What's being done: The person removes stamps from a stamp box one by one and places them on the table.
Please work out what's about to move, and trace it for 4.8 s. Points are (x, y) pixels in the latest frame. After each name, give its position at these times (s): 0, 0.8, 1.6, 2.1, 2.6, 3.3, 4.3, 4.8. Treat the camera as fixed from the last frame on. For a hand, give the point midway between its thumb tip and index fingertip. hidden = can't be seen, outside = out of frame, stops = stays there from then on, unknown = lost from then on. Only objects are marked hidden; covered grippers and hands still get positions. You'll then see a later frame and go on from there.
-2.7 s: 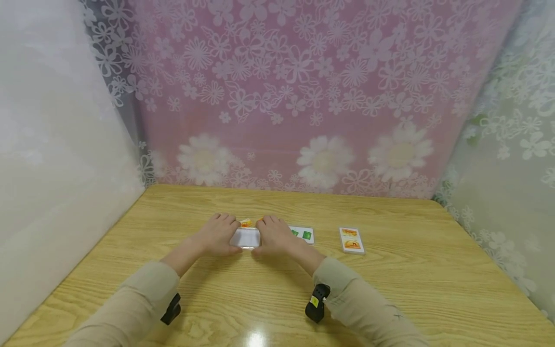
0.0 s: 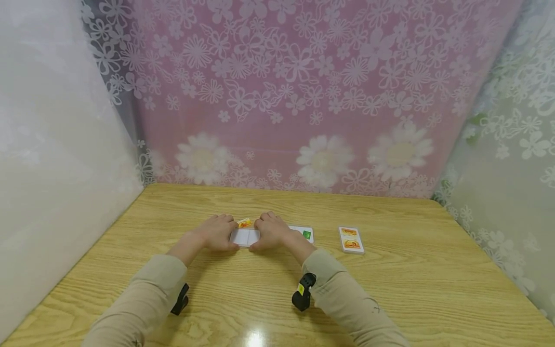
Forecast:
left hand: (245, 236) (245, 237) (242, 235) (248, 231) (254, 227) (275, 228) (295, 235) (299, 236)
right hand: (258, 239) (258, 238) (257, 238) (259, 229) (273, 227) (299, 226) (312, 233) (311, 235)

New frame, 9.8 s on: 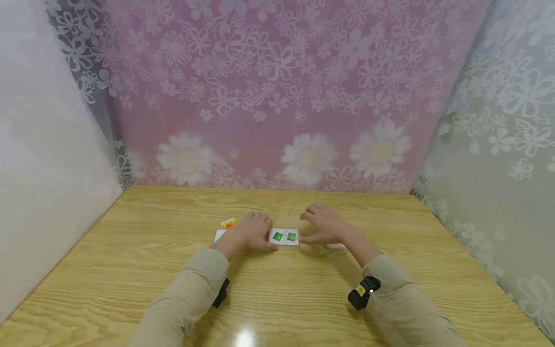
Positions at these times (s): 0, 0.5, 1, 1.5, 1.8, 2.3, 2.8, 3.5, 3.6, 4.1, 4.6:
clear plastic box lid: (297, 231) (297, 245) (289, 260) (286, 269) stops
right hand: (306, 228) (306, 246) (297, 260) (294, 270) (293, 271) (291, 270) (297, 241) (302, 227) (302, 226) (297, 227) (295, 233)

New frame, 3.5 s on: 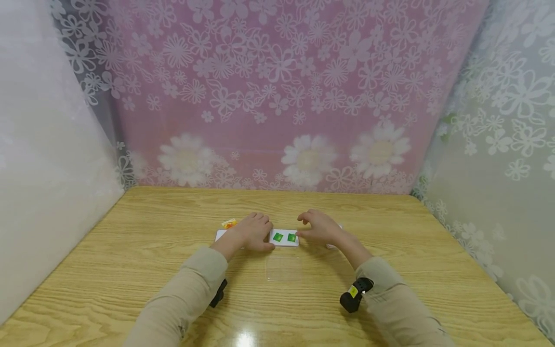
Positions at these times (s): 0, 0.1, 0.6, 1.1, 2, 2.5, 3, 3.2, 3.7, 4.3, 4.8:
green stamp: (292, 237) (292, 237) (292, 237) (292, 237) (294, 234) (294, 233) (294, 233) (294, 233) (293, 230) (293, 222) (291, 221)

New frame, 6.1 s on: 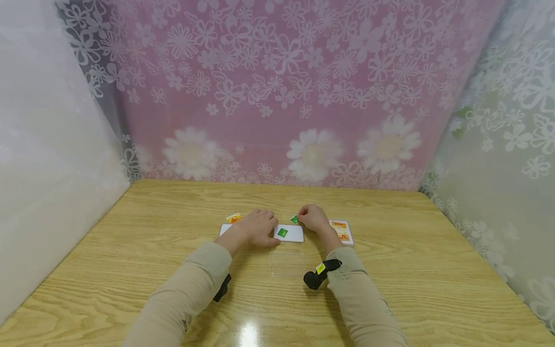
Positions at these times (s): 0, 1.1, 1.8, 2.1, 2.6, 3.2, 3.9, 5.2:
right hand: (304, 217) (305, 214) (299, 211) (296, 215) (290, 226) stops

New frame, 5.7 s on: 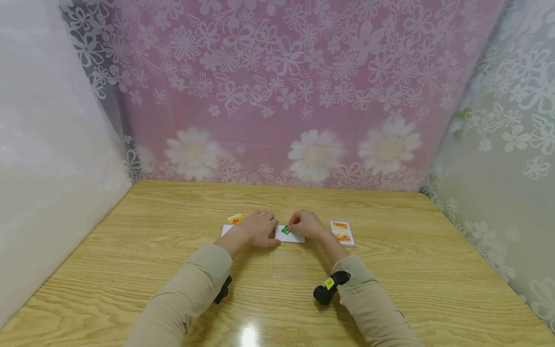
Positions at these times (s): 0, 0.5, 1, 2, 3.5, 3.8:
green stamp: (286, 229) (288, 230) (289, 225) (285, 213) (280, 218) (280, 219)
right hand: (295, 228) (298, 227) (299, 223) (294, 211) (289, 216) (289, 217)

